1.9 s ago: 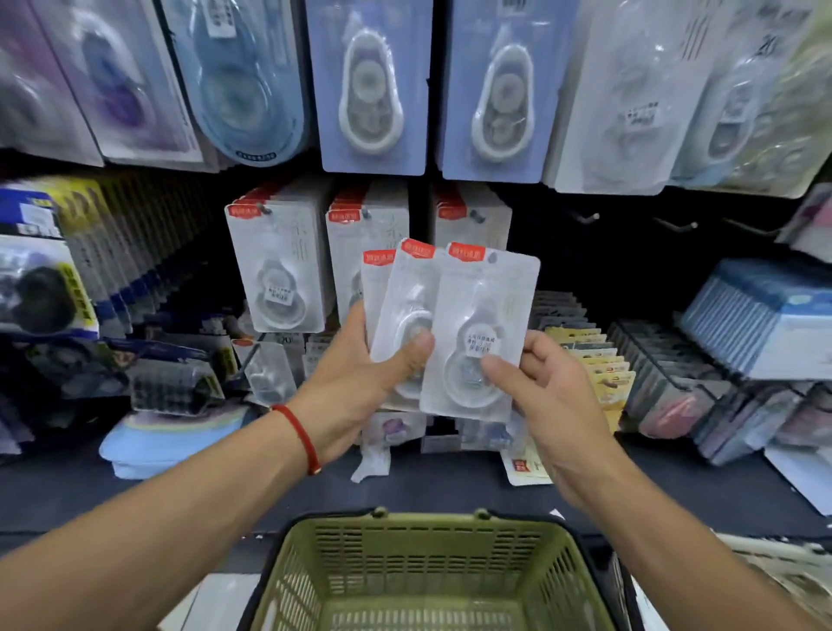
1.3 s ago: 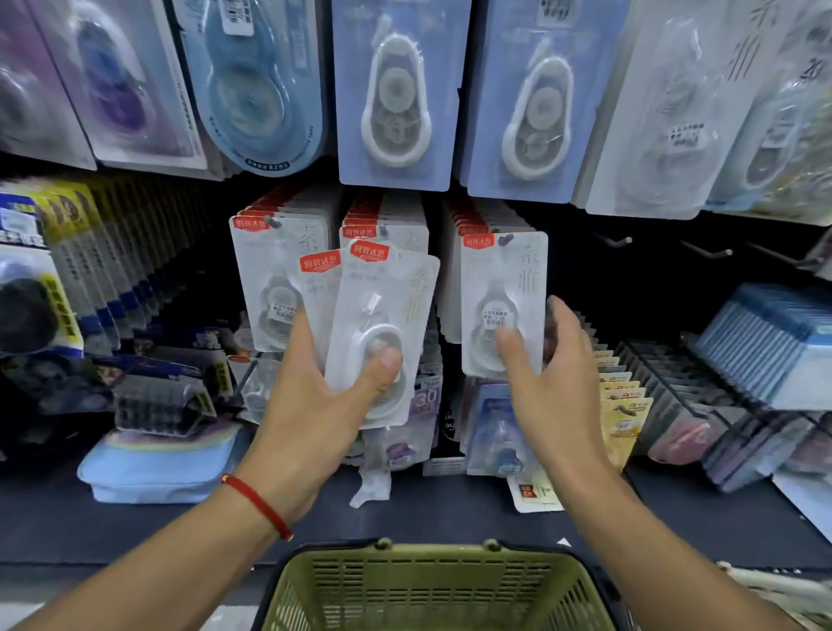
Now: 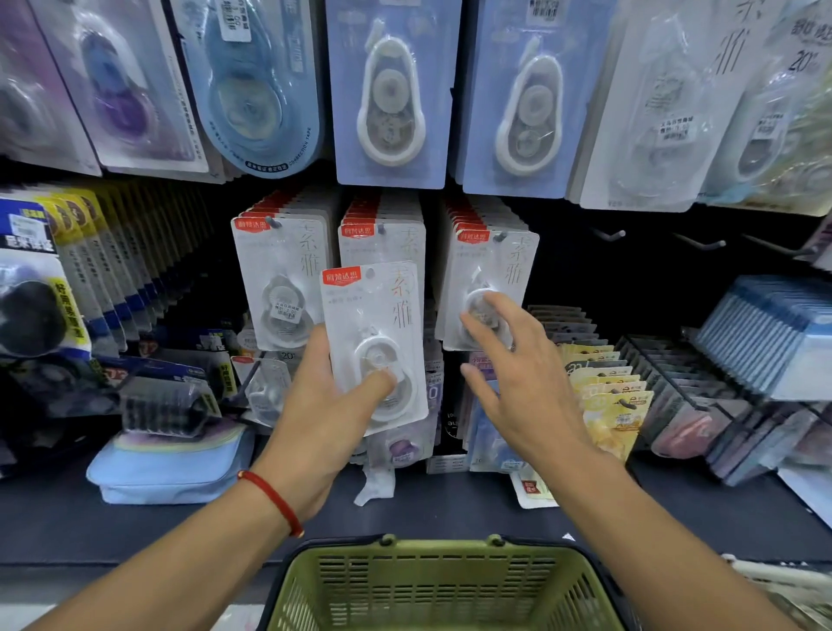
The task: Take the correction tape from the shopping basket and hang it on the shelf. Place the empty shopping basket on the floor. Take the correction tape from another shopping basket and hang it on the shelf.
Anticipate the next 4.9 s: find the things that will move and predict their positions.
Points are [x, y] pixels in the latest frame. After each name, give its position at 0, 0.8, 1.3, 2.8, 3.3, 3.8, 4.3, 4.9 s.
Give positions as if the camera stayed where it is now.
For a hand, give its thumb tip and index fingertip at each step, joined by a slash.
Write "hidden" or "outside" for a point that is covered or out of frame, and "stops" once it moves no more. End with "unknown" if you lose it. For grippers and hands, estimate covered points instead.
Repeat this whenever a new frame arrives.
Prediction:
white correction tape pack with red label: [377, 345] [506, 305] [492, 296] [493, 320] stops
green shopping basket: [439, 592] [439, 592] [439, 592] outside [143, 629] stops
beige shopping basket: [786, 592] [786, 592] [786, 592] [786, 592] [786, 592] outside outside outside
left hand: [391, 378]/[374, 320] [460, 387]/[455, 308] [454, 405]/[467, 315] outside outside/[437, 611] outside outside outside
right hand: [469, 367]/[471, 317] [520, 327]/[545, 301] [495, 370]/[514, 302] outside/[436, 598] outside outside [604, 547]/[586, 537] outside/[722, 591]

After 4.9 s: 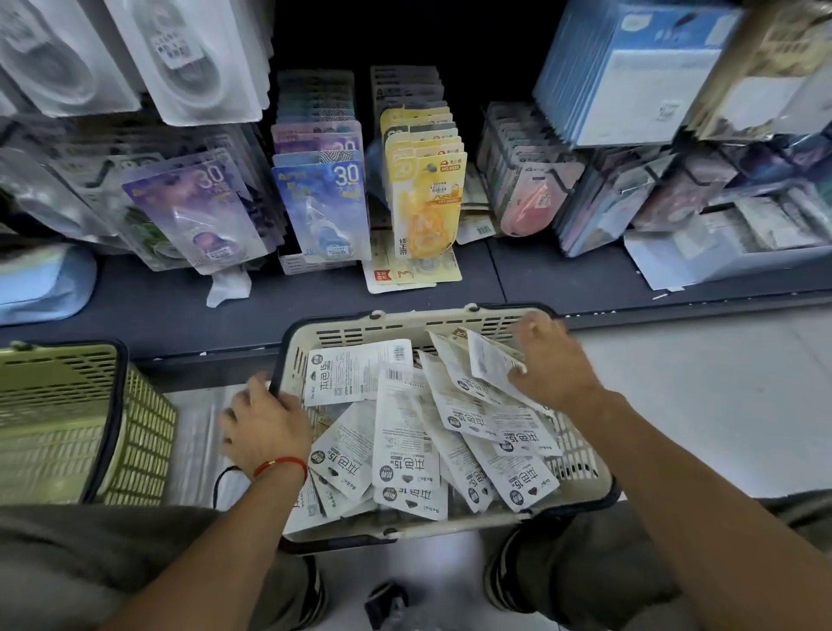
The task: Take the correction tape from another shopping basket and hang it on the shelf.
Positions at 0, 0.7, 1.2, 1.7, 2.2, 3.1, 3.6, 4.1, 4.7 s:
beige shopping basket: [442, 427] [407, 333] stops
cream 15M correction tape pack: [501, 368] [446, 341] [363, 325] [397, 318] [310, 297] [227, 40] outside outside outside
cream 15M correction tape pack: hidden hidden [503, 327] [422, 373] [343, 332] outside outside outside outside
cream 15M correction tape pack: hidden [459, 417] [459, 417] [459, 417] [451, 351] [355, 15] outside outside outside
left hand: [284, 395]/[269, 384] [421, 339]/[409, 297] [354, 365]/[353, 320] [404, 387]/[396, 356] [343, 348]/[323, 318] [318, 107]/[271, 33] outside [26, 8]/outside outside
right hand: [510, 372]/[516, 333] [488, 285]/[494, 302] [525, 302]/[548, 317] [447, 294]/[463, 290] [468, 321]/[487, 342] [381, 130]/[389, 137] [380, 62]/[365, 52] [380, 60]/[369, 44] [360, 8]/[360, 13]

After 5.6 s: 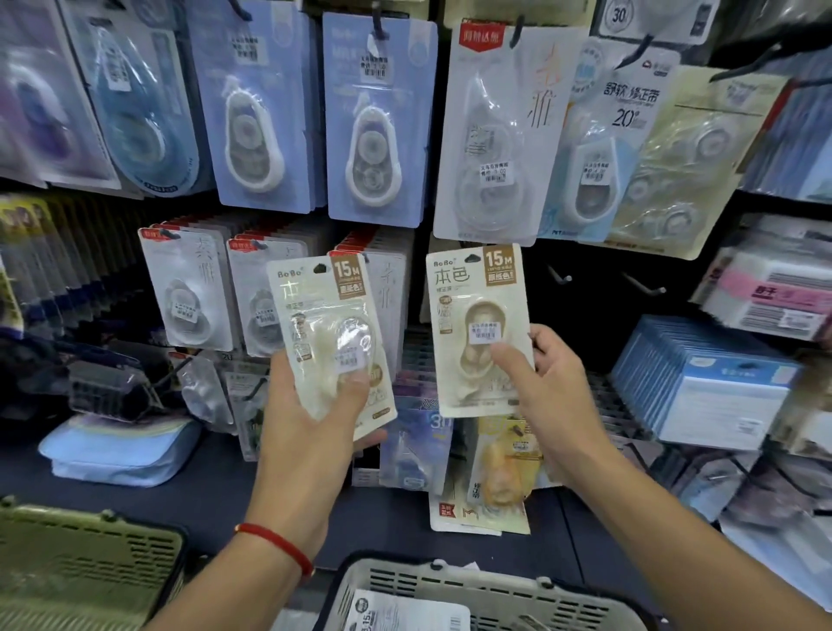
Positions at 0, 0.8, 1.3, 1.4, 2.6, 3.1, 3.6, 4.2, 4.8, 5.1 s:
cream 15M correction tape pack: [333, 341] [358, 343] [449, 356] [466, 349] [465, 287] [451, 262] stops
cream 15M correction tape pack: [478, 330] [460, 296] [460, 254] [460, 254] hidden hidden hidden hidden hidden hidden
cream 15M correction tape pack: outside outside outside outside outside outside outside outside [467, 586] [487, 620]
left hand: [361, 366]/[332, 337] [358, 368]/[336, 337] [429, 394]/[404, 349] [423, 407]/[413, 352] [363, 413]/[372, 320] outside/[437, 585] outside outside/[435, 613] [458, 627]/[451, 601] outside
right hand: [489, 346]/[493, 336] [472, 315]/[496, 307] [465, 369]/[464, 366] [484, 355]/[480, 353] [474, 303]/[486, 296] [538, 475]/[524, 476] outside outside outside outside/[520, 622]

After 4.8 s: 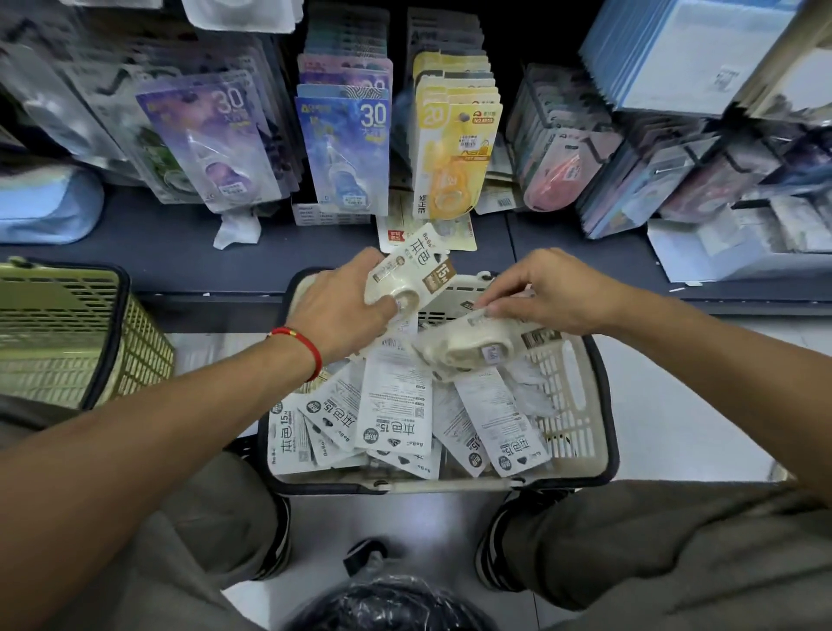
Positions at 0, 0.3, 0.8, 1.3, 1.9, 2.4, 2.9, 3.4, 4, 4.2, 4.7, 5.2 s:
cream 15M correction tape pack: [410, 271] [434, 293] [372, 270] [386, 258] [380, 242] [394, 161] outside hidden hidden outside outside outside
cream 15M correction tape pack: [481, 342] [445, 350] [390, 319] [397, 310] [397, 294] [413, 231] outside outside outside outside outside outside
cream 15M correction tape pack: [501, 423] [501, 423] [483, 388] [483, 403] [499, 371] [466, 257] outside outside outside outside stops
left hand: [399, 294]/[393, 277] [449, 346]/[440, 313] [390, 324]/[374, 295] [400, 319]/[379, 294] [396, 309]/[374, 282] [440, 259]/[410, 236] [375, 21]/outside outside outside outside outside outside
right hand: [489, 310]/[479, 307] [450, 300]/[457, 287] [497, 423]/[475, 384] [485, 437]/[487, 379] [517, 360]/[486, 349] [452, 233]/[452, 199] outside outside outside outside outside outside

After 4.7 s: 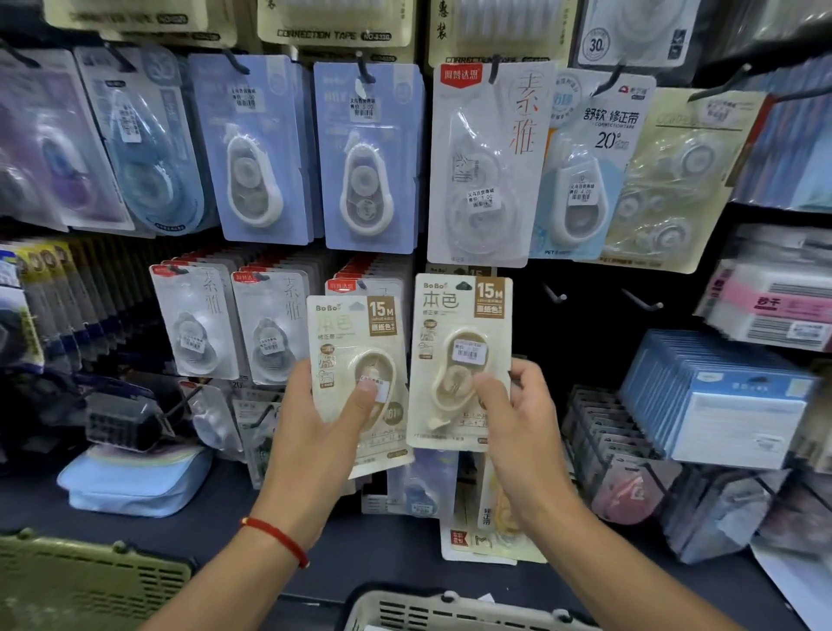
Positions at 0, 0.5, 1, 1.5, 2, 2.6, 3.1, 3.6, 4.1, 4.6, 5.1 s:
cream 15M correction tape pack: [358, 380] [337, 363] [435, 365] [462, 359] [468, 328] [461, 292] [452, 313] stops
cream 15M correction tape pack: [459, 360] [462, 359] [439, 271] [439, 271] [439, 271] hidden hidden hidden hidden hidden hidden
left hand: [371, 380]/[354, 357] [340, 378]/[301, 349] [425, 405]/[399, 340] [435, 404]/[400, 334] [390, 414]/[391, 358] [362, 430]/[370, 346] [370, 563]/[412, 528] outside outside outside outside
right hand: [475, 371]/[481, 360] [483, 359]/[488, 357] [454, 379]/[470, 358] [480, 363]/[498, 352] [468, 382]/[496, 353] [464, 364]/[449, 306] [494, 534]/[480, 527] outside outside outside outside

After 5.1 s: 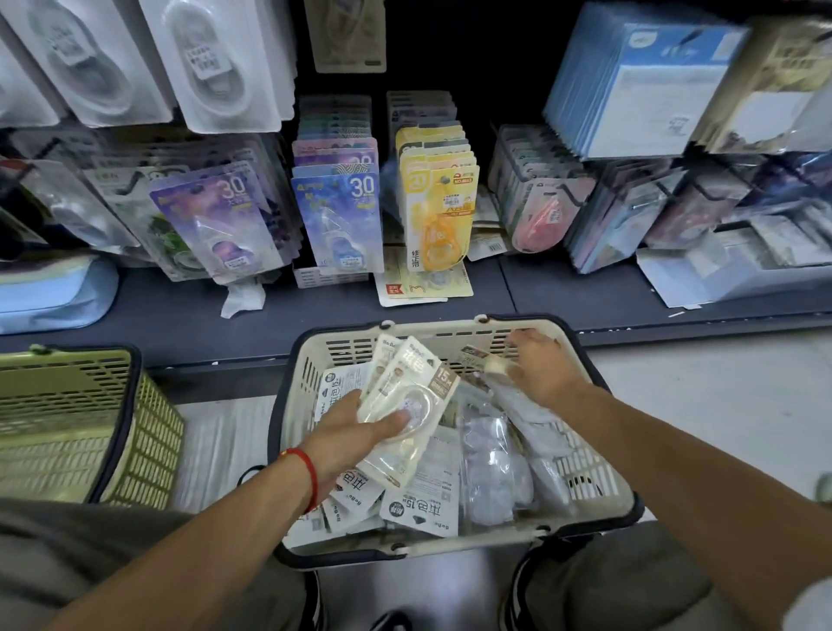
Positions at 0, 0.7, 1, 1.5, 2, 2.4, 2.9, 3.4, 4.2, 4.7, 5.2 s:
cream 15M correction tape pack: [382, 364] [306, 269] [162, 46] outside outside outside outside outside outside outside outside
cream 15M correction tape pack: [407, 410] [350, 283] [269, 98] outside outside outside outside [342, 2] outside hidden hidden
cream 15M correction tape pack: [494, 364] [423, 291] [396, 139] outside outside outside outside outside hidden hidden hidden
left hand: [412, 410]/[400, 397] [380, 286]/[372, 288] [329, 134]/[308, 135] [165, 3]/outside [211, 23]/[171, 14] [236, 65]/[206, 44] [173, 46]/[128, 27] [177, 26]/outside [305, 128]/[270, 11] [262, 156]/[236, 45] [242, 171]/[231, 65]
right hand: [508, 363]/[506, 343] [450, 278]/[426, 287] [410, 134]/[396, 122] outside [333, 27]/[359, 0] [325, 5]/outside outside [351, 26]/[394, 4] outside [336, 93]/[327, 22] [357, 113]/[334, 46]

